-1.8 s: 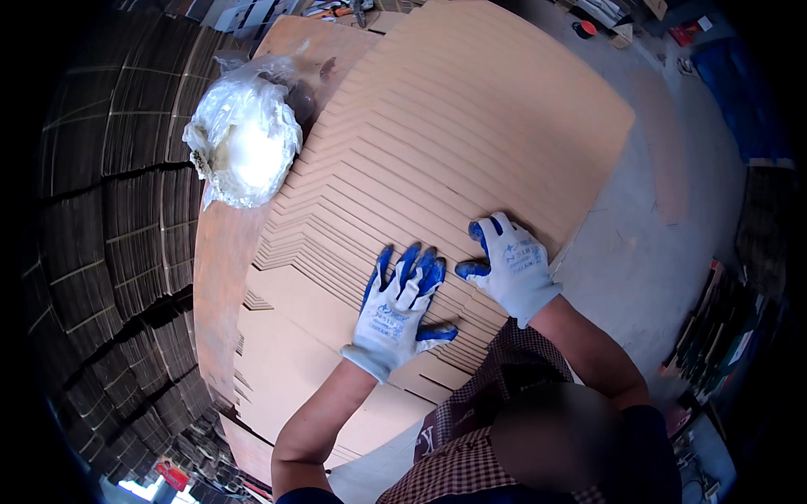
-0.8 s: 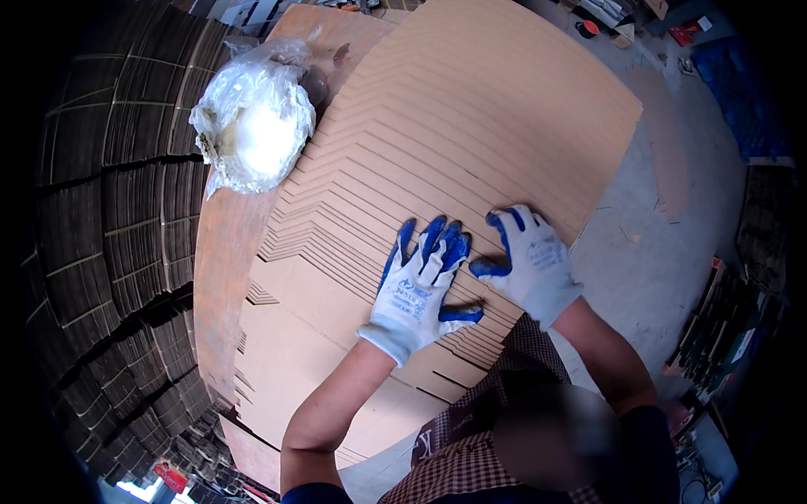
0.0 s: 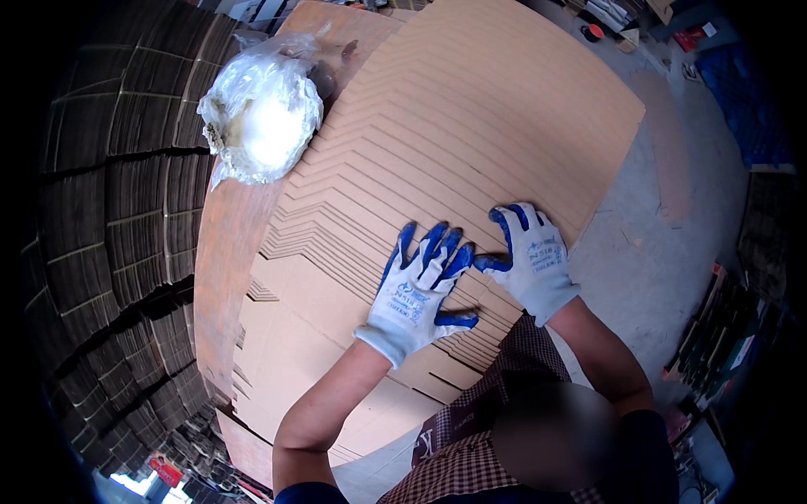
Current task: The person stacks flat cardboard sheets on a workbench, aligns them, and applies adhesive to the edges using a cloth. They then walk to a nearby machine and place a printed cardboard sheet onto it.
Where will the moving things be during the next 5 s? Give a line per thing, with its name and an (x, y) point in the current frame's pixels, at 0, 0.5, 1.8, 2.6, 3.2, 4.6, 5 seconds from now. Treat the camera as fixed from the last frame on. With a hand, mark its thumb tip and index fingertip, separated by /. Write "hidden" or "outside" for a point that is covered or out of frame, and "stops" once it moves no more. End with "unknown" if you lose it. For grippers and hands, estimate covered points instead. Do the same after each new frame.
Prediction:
fanned stack of brown cardboard sheets: (431, 199) (433, 204) (441, 215) (416, 228) (408, 233) (397, 243) (397, 260)
left hand: (477, 322)/(474, 244) (474, 325)/(471, 249) (391, 269)/(396, 227) (456, 349)/(450, 278) unknown
right hand: (484, 261)/(496, 212) (481, 259)/(493, 212) (504, 329)/(509, 314) (468, 288)/(479, 264) (468, 287)/(479, 262) (457, 298)/(472, 273) (472, 348)/(489, 328)

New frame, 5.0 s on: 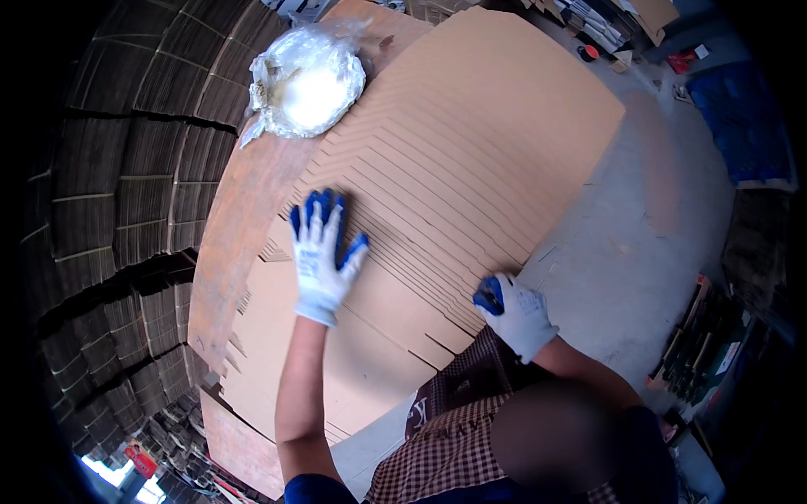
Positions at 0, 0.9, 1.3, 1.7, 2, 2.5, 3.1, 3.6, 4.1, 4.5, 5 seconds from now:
fanned stack of brown cardboard sheets: (414, 214) (411, 211) (409, 214) (402, 218) (400, 220) (386, 224) (377, 230) (375, 236) (376, 236) (374, 239) (371, 243)
left hand: (360, 242)/(342, 201) (334, 206)/(322, 178) (454, 321)/(442, 254) (450, 321)/(438, 256) (444, 325)/(434, 261) (443, 326)/(429, 267) (451, 316)/(438, 262) (439, 321)/(416, 267) (437, 323)/(412, 270) (433, 328)/(410, 276) (429, 331)/(406, 279)
right hand: (477, 303)/(491, 287) (478, 342)/(486, 324) (457, 272)/(467, 253) (456, 268)/(467, 247) (456, 267)/(467, 244) (457, 262)/(468, 240) (456, 257)/(464, 230) (428, 274)/(439, 245) (429, 276)/(437, 243) (426, 278)/(438, 243) (422, 285)/(435, 244)

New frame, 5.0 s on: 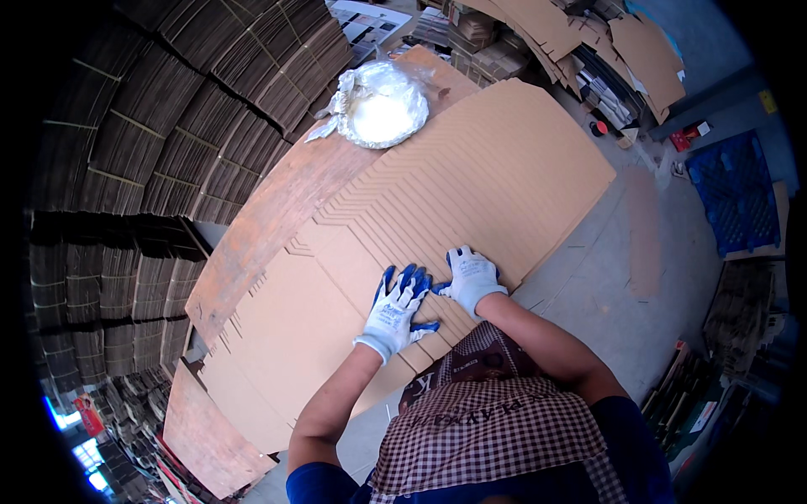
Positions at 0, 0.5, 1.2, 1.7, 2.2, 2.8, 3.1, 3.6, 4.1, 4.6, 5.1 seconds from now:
left hand: (438, 326)/(428, 278) (436, 329)/(426, 280) (441, 319)/(433, 270) (442, 313)/(432, 267) (434, 314)/(423, 266) (421, 317)/(407, 270) (385, 291)/(360, 260) unknown
right hand: (437, 289)/(452, 258) (437, 288)/(452, 257) (441, 280)/(454, 260) (447, 274)/(455, 258) (444, 273)/(454, 258) (417, 291)/(428, 273) (415, 296)/(427, 269) (413, 298)/(427, 268) (413, 298)/(425, 270) (458, 132)/(454, 137) (324, 109)/(325, 101)

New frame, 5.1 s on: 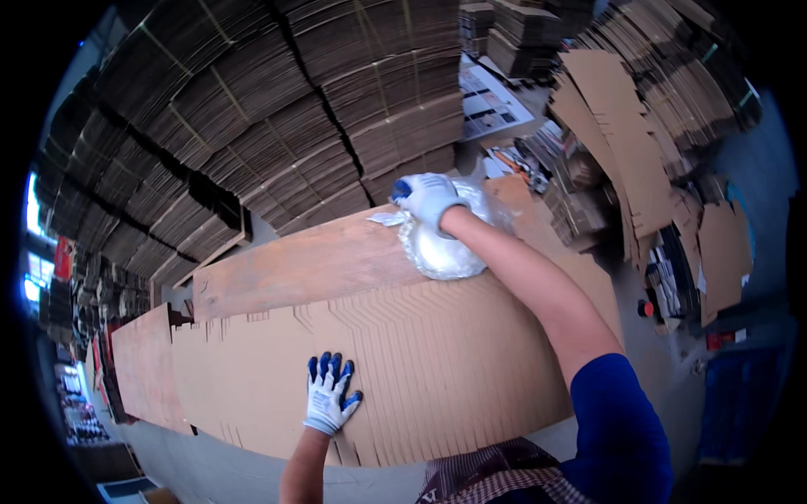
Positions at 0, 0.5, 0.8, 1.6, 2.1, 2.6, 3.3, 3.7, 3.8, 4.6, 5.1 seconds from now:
plastic-lined bowl of white glue: (448, 239) (448, 239) (448, 239) (436, 233) (444, 227) (476, 209) stops
glue brush with red-tipped handle: hidden (386, 186) (401, 190) (472, 163) (503, 214) (506, 209) (493, 214) (505, 220) (504, 224) (598, 317) (626, 294)
left hand: (359, 397)/(350, 365) (366, 395)/(357, 364) (364, 395)/(354, 364) (382, 196)/(385, 197) (400, 181)/(422, 186) (395, 233)/(393, 220) (483, 409)/(479, 381) (483, 407)/(480, 381) (483, 407)/(480, 380) (474, 405)/(475, 382) (466, 406)/(468, 383)
right hand: (400, 201)/(407, 190) (396, 199)/(400, 190) (403, 204)/(408, 188) (478, 167)/(475, 155) (515, 210)/(508, 203) (514, 211)/(521, 195) (486, 217)/(493, 206) (509, 206)/(512, 207) (508, 210)/(510, 212) (586, 326)/(595, 316) (618, 298)/(626, 290)

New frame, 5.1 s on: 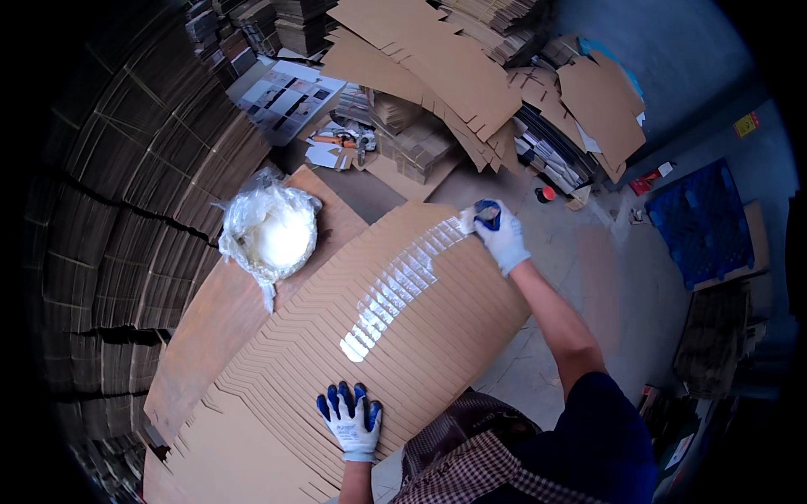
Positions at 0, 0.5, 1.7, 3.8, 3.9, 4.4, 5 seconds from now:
glue brush with red-tipped handle: (479, 217) (490, 272) (453, 254) (495, 213) (493, 215) (529, 249) (543, 257)
left hand: (377, 406)/(362, 387) (429, 365)/(418, 341) (406, 217)/(397, 217) (424, 213)/(418, 211) (425, 212)/(419, 211) (423, 211)/(418, 209) (424, 212)/(419, 194)
right hand: (472, 226)/(478, 212) (483, 290)/(492, 266) (450, 255)/(463, 241) (486, 217)/(493, 206) (486, 219)/(494, 209) (517, 259)/(525, 245) (544, 272)/(545, 252)

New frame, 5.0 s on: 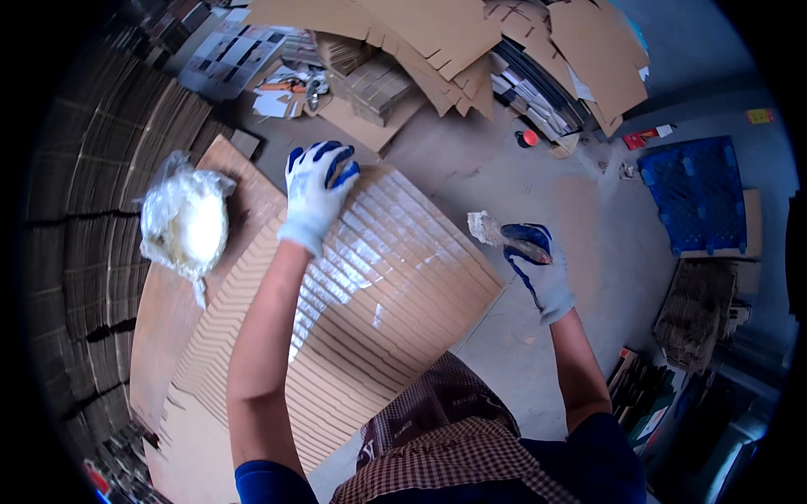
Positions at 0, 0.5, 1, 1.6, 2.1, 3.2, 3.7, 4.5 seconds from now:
glue brush with red-tipped handle: (507, 239) (466, 287) (437, 281) (373, 345) (383, 318) (294, 309) (324, 255) (218, 394)
left hand: (352, 180)/(346, 159) (350, 402)/(341, 386) (350, 395)/(343, 386) (351, 393)/(344, 385) (349, 398)/(340, 385) (234, 422)/(221, 413) stops
right hand: (506, 259)/(510, 232) (469, 320)/(458, 299) (431, 318)/(420, 294) (392, 349)/(378, 327) (385, 341)/(377, 316) (289, 320)/(294, 300) (322, 256)/(340, 232) (221, 400)/(213, 385)

